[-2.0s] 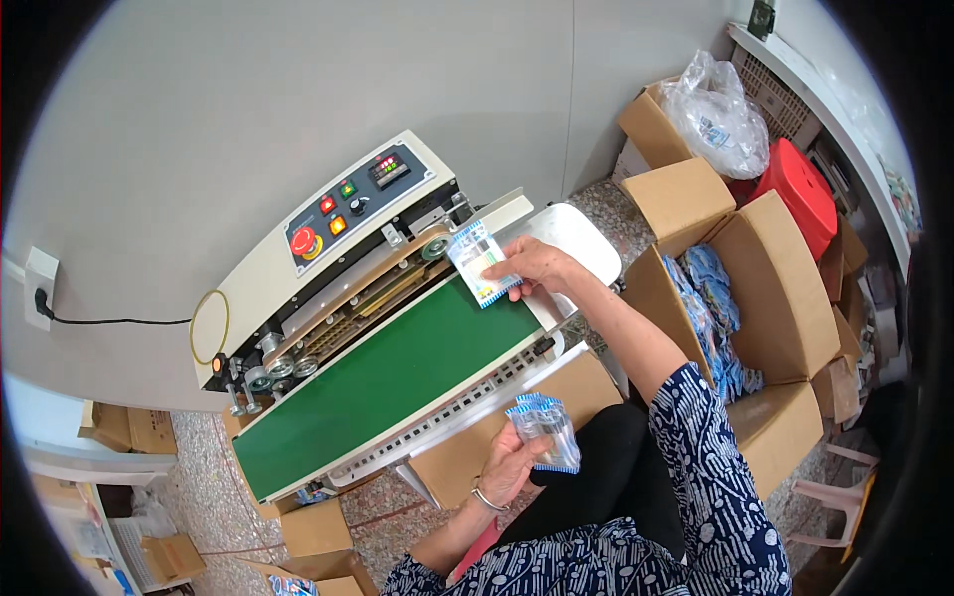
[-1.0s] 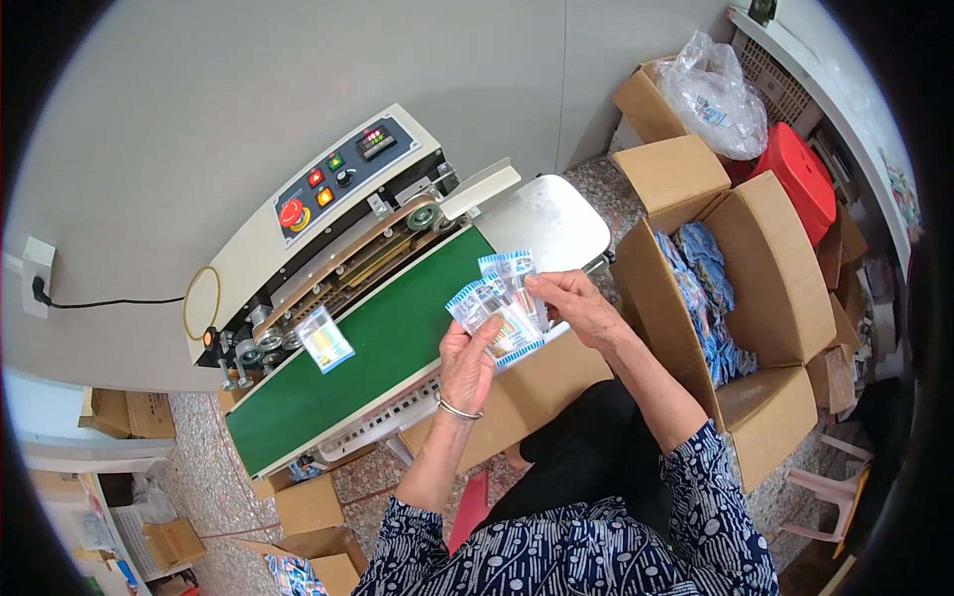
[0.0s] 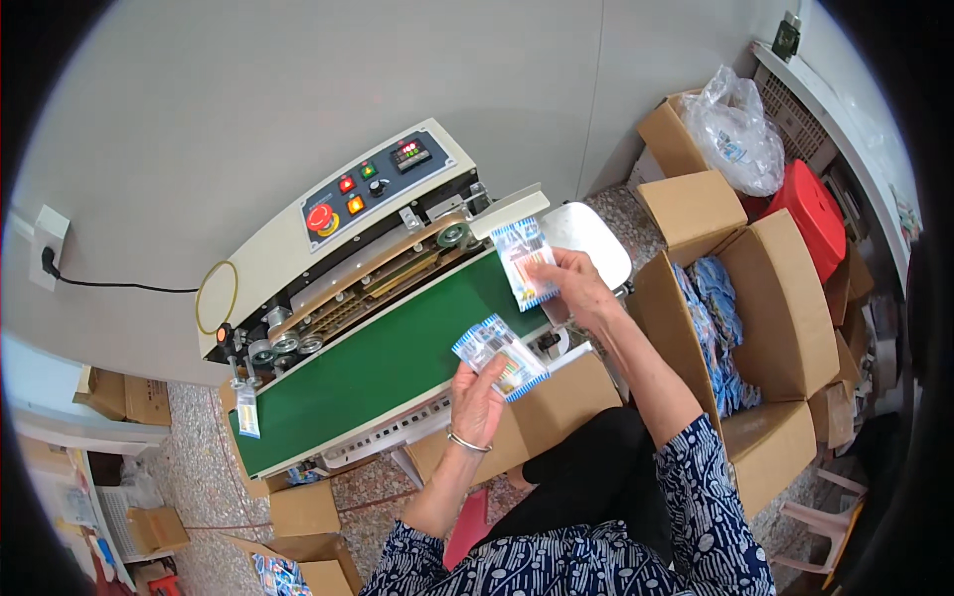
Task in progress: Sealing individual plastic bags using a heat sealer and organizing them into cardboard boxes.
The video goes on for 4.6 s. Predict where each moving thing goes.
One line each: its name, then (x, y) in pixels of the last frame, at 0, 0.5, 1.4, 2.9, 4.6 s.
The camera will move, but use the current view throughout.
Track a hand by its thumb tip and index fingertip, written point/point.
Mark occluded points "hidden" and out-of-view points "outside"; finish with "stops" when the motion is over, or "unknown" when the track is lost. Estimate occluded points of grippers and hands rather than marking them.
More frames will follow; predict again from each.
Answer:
small stack of blue-edged plastic bags: (499, 358) (513, 384) (493, 319) (497, 305) (354, 313)
blue-edged plastic bag: (526, 262) (487, 253) (350, 341) hidden hidden
left hand: (500, 359)/(493, 337) (509, 385)/(506, 365) (495, 323)/(486, 300) (477, 316)/(486, 297) (463, 504)/(469, 495)
right hand: (528, 268)/(521, 266) (487, 256)/(486, 257) (525, 314)/(516, 328) (517, 312)/(511, 319) (681, 404)/(684, 388)

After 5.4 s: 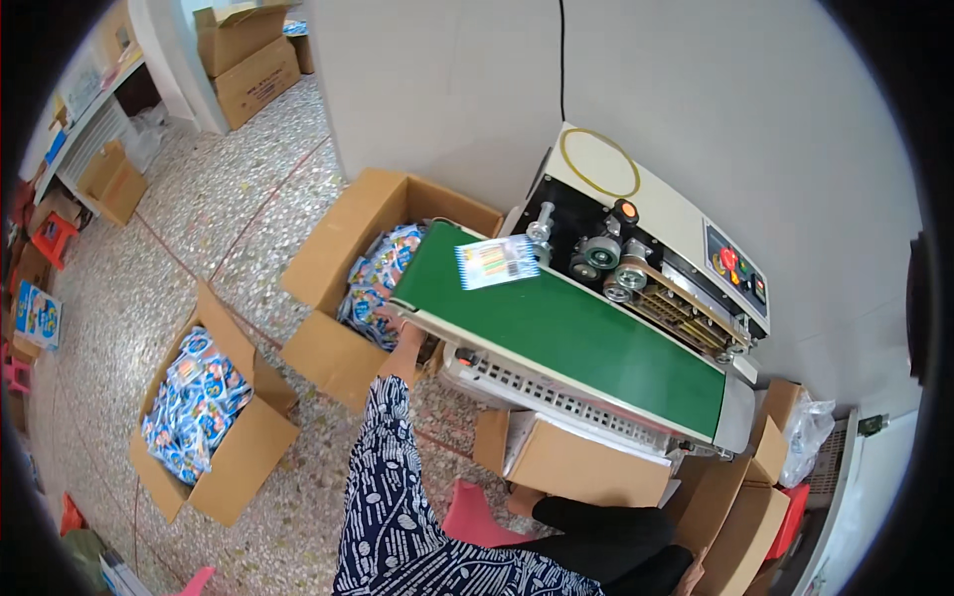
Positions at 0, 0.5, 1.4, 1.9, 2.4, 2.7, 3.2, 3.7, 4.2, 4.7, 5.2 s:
large cardboard box of blue packets: (730, 514) (730, 514) (730, 514) (730, 514) (730, 514) (709, 535) (697, 529) (697, 530) (696, 520) (714, 523) (710, 520)
left hand: (413, 305)/(387, 317) (387, 389)/(364, 388) (375, 305)/(381, 290) (552, 498)/(567, 484) (692, 543)/(689, 523) (700, 537)/(678, 526) (686, 520)/(685, 516) (719, 482)/(717, 479) (737, 466)/(740, 465) (751, 498)/(757, 488) (699, 499)/(699, 496)
right hand: (696, 557)/(697, 551) (703, 548)/(687, 563) (727, 567)/(723, 565) (713, 543)/(708, 546) (739, 583)/(752, 592) (728, 557)/(739, 562) (719, 552)/(721, 553) (703, 577)/(696, 582) (680, 582)/(704, 565) (699, 559)/(710, 557) (690, 538)/(697, 537)

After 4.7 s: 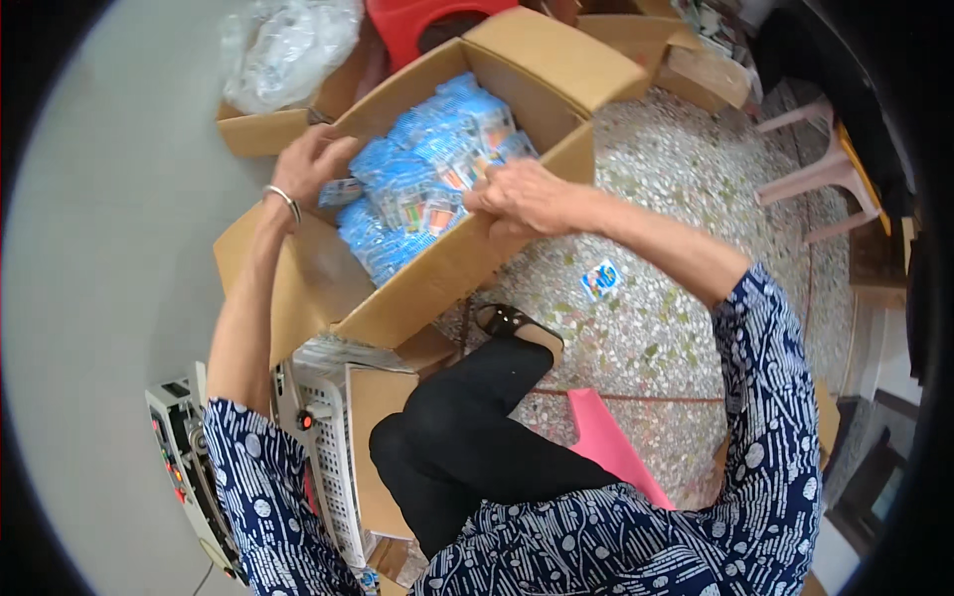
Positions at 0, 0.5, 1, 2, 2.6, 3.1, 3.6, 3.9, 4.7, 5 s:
large cardboard box of blue packets: (432, 186) (427, 202) (416, 210) stops
thick stack of blue-edged plastic bags: hidden hidden hidden (399, 197) (321, 228) (410, 479) (440, 494) (430, 503) (403, 489) (426, 483)
left hand: (351, 155)/(340, 138) (370, 319)/(371, 304) (401, 218)/(398, 172) (397, 223)/(402, 204) (305, 255)/(298, 222) (414, 496)/(378, 448) (405, 534)/(364, 490) (427, 523)/(428, 480) (392, 507)/(403, 459) (412, 491)/(424, 447)
right hand: (493, 232)/(484, 209) (440, 304)/(435, 291) (460, 460)/(446, 445) (458, 450)/(438, 439) (460, 391)/(452, 359) (445, 461)/(390, 451) (463, 494)/(431, 473) (436, 523)/(430, 485) (413, 468)/(402, 452) (426, 450)/(420, 430)

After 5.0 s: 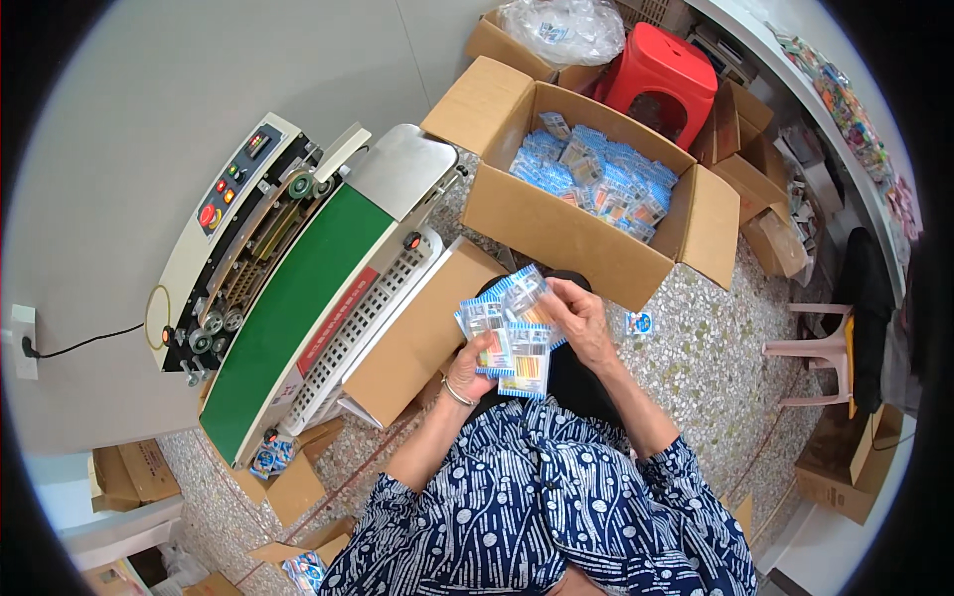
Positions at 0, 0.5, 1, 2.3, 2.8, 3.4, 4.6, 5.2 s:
thick stack of blue-edged plastic bags: (504, 337) (519, 383) (479, 358) (437, 356) (439, 355) (439, 355) (404, 311) (355, 260)
blue-edged plastic bag: hidden (559, 307) (517, 257) (334, 201) (291, 264) (291, 264) (291, 264) hidden
blue-edged plastic bag: hidden (580, 315) (536, 257) (280, 176) (271, 173) (277, 163) (162, 322) (162, 322)
left hand: (488, 337)/(506, 317) (516, 400)/(528, 370) (482, 373)/(490, 339) (435, 367)/(444, 345) (438, 365)/(447, 343) (438, 365)/(447, 343) (399, 331)/(414, 309) (366, 271)/(363, 250)
right hand: (547, 298)/(543, 287) (577, 318)/(570, 314) (552, 262)/(538, 266) (346, 183)/(349, 191) (365, 168)/(362, 179) (359, 162)/(357, 176) (357, 203)/(370, 202) (386, 265)/(395, 238)

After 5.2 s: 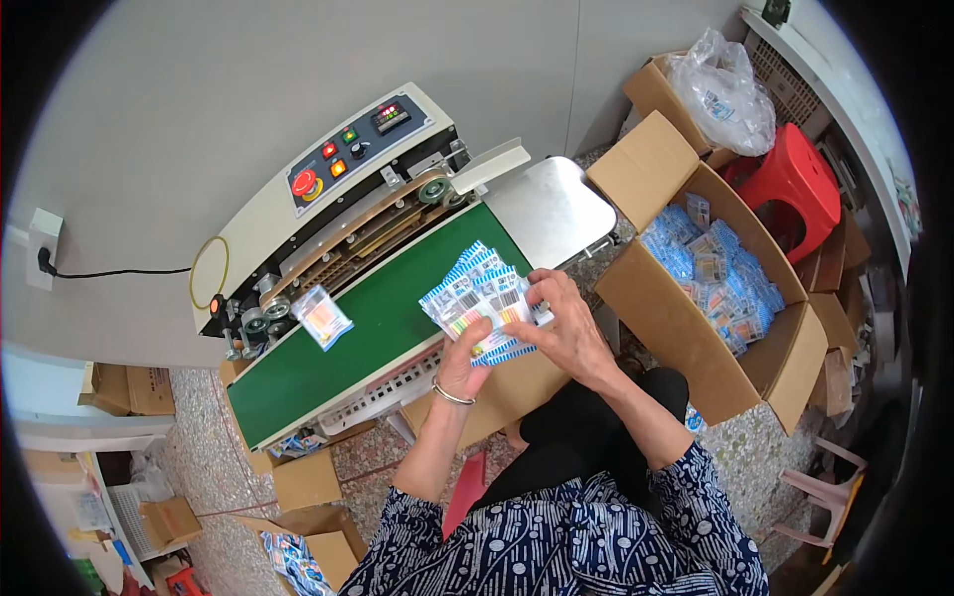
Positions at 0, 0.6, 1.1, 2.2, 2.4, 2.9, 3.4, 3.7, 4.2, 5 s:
thick stack of blue-edged plastic bags: (477, 305) (462, 292) (455, 303) (449, 292) (448, 290) (468, 302) (468, 277) (452, 281) (448, 284) (467, 282)
blue-edged plastic bag: hidden (506, 241) (481, 187) (218, 376) (218, 376) (218, 376) (218, 376) (218, 376) hidden hidden
blue-edged plastic bag: hidden hidden hidden (486, 260) (508, 219) (455, 226) (374, 278) stops
left hand: (486, 322)/(482, 290) (468, 299)/(467, 279) (456, 313)/(461, 295) (468, 297)/(467, 275) (459, 299)/(459, 278) (474, 313)/(475, 290) (478, 288)/(479, 266) (467, 281)/(466, 261) (461, 286)/(460, 266) (482, 286)/(483, 262)
right hand: (515, 329)/(534, 301) (538, 249)/(542, 257) (504, 190)/(510, 197) (504, 257)/(502, 255) (521, 217)/(520, 221) (466, 212)/(475, 215) (508, 247)/(506, 247) (525, 219)/(516, 225) (538, 208)/(529, 219) (514, 242)/(506, 250)

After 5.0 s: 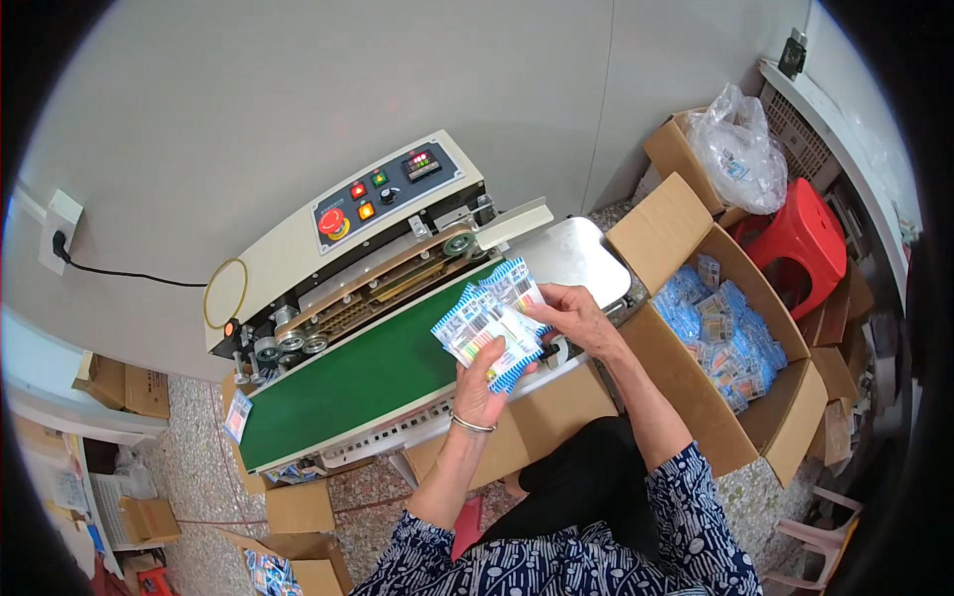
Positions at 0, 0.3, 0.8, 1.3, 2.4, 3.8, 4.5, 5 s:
thick stack of blue-edged plastic bags: (484, 335) (478, 340) (465, 361) (474, 327) (488, 353) (460, 339) (472, 359) (480, 338)
blue-edged plastic bag: (516, 292) (528, 288) (502, 261) (419, 293) (419, 293) hidden hidden hidden
blue-edged plastic bag: hidden hidden hidden hidden hidden (525, 282) (476, 276) (392, 320)
left hand: (499, 341)/(501, 317) (491, 346)/(492, 322) (459, 373)/(465, 355) (469, 340)/(477, 322) (494, 357)/(497, 338) (475, 340)/(472, 321) (484, 364)/(481, 343) (490, 342)/(492, 322)
right hand: (533, 300)/(524, 306) (544, 297)/(538, 305) (510, 261)/(511, 268) (518, 295)/(516, 312) (483, 279)/(498, 286) (546, 288)/(538, 296) (484, 272)/(486, 283) (514, 325)/(513, 331)

